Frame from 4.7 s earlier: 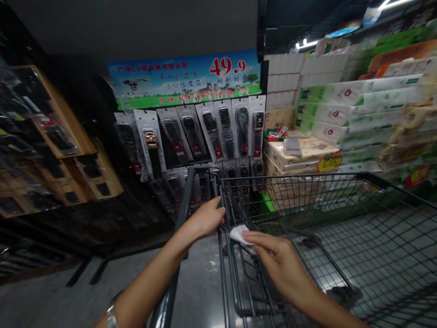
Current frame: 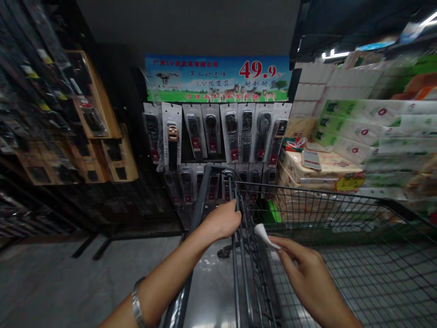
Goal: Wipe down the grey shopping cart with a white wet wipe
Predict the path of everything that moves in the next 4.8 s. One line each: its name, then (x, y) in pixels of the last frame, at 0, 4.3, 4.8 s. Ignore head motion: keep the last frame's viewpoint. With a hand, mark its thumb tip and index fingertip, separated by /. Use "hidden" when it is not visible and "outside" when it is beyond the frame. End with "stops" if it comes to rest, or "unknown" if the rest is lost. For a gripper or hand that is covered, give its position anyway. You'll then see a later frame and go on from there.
white wet wipe: (264, 235) (239, 184) (227, 168)
left hand: (241, 212)/(240, 209) (231, 192)/(222, 186) unknown
right hand: (280, 249)/(268, 241) (246, 186)/(238, 180) (233, 178)/(225, 170)

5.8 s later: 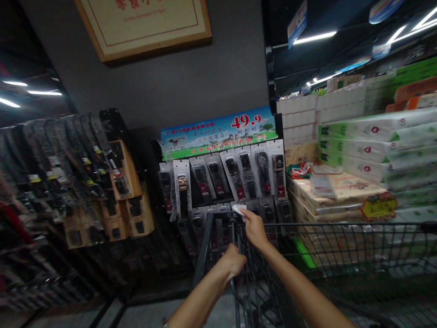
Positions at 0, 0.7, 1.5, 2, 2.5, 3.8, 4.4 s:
white wet wipe: (239, 210) (260, 220) (256, 222) (256, 220) (285, 221) (266, 221) (267, 222)
right hand: (246, 219)/(237, 210) (264, 231)/(256, 224) (261, 232)/(252, 224) (262, 234)/(252, 225) (294, 231)/(281, 224) (275, 233)/(262, 224) (273, 232)/(262, 223)

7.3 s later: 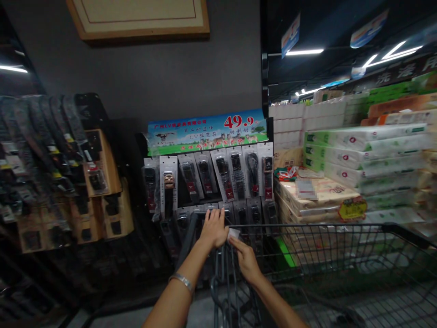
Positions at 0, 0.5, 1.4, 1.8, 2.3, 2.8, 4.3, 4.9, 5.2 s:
white wet wipe: (234, 235) (242, 250) (241, 253) (248, 260) (243, 259) (249, 267) (248, 273) (248, 265) (247, 274)
right hand: (237, 248)/(227, 239) (248, 249)/(239, 246) (242, 262)/(235, 257) (252, 258)/(246, 256) (244, 270)/(235, 263) (252, 275)/(243, 271) (251, 282)/(245, 279) (258, 270)/(249, 264) (253, 283)/(244, 283)

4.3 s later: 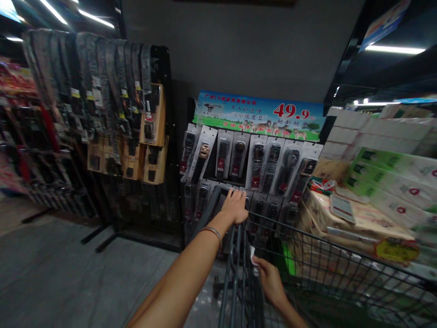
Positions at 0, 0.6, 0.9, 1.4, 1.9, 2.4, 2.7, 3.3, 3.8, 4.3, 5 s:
white wet wipe: (253, 257) (256, 251) (252, 257) (258, 267) (256, 275) (259, 270) (256, 278) (261, 294) (258, 290) (262, 309) (261, 290)
right hand: (256, 265)/(249, 261) (265, 258)/(256, 250) (256, 267)/(247, 263) (264, 274)/(256, 275) (254, 276)/(246, 281) (267, 275)/(257, 272) (259, 288)/(247, 283) (271, 302)/(262, 294) (264, 318)/(250, 300) outside/(261, 313) (267, 308)/(259, 303)

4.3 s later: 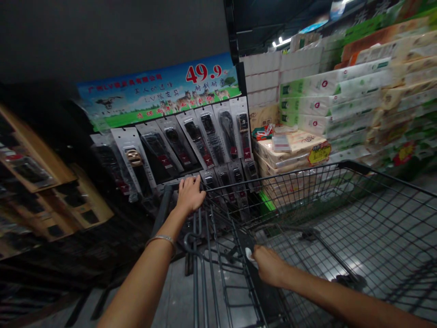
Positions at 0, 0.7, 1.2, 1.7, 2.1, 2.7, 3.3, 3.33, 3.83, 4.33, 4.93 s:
white wet wipe: (251, 256) (245, 243) (240, 246) (244, 242) (244, 242) (250, 249) (246, 255) (246, 255) (252, 258) (246, 261) (250, 262)
left hand: (202, 190)/(199, 176) (202, 190)/(199, 177) (203, 190)/(200, 176) (202, 191)/(199, 177) (203, 190)/(200, 177) (203, 190)/(200, 177) (203, 191)/(202, 178) (203, 191)/(202, 178) (208, 194)/(208, 184) (233, 292)/(239, 265) (238, 293)/(232, 269)
right hand: (263, 262)/(252, 258) (253, 253)/(247, 253) (255, 255)/(237, 252) (254, 253)/(242, 251) (257, 251)/(245, 248) (257, 264)/(245, 261) (258, 264)/(242, 263) (258, 266)/(242, 266) (265, 263)/(259, 268) (261, 275)/(245, 272) (259, 270)/(252, 271)

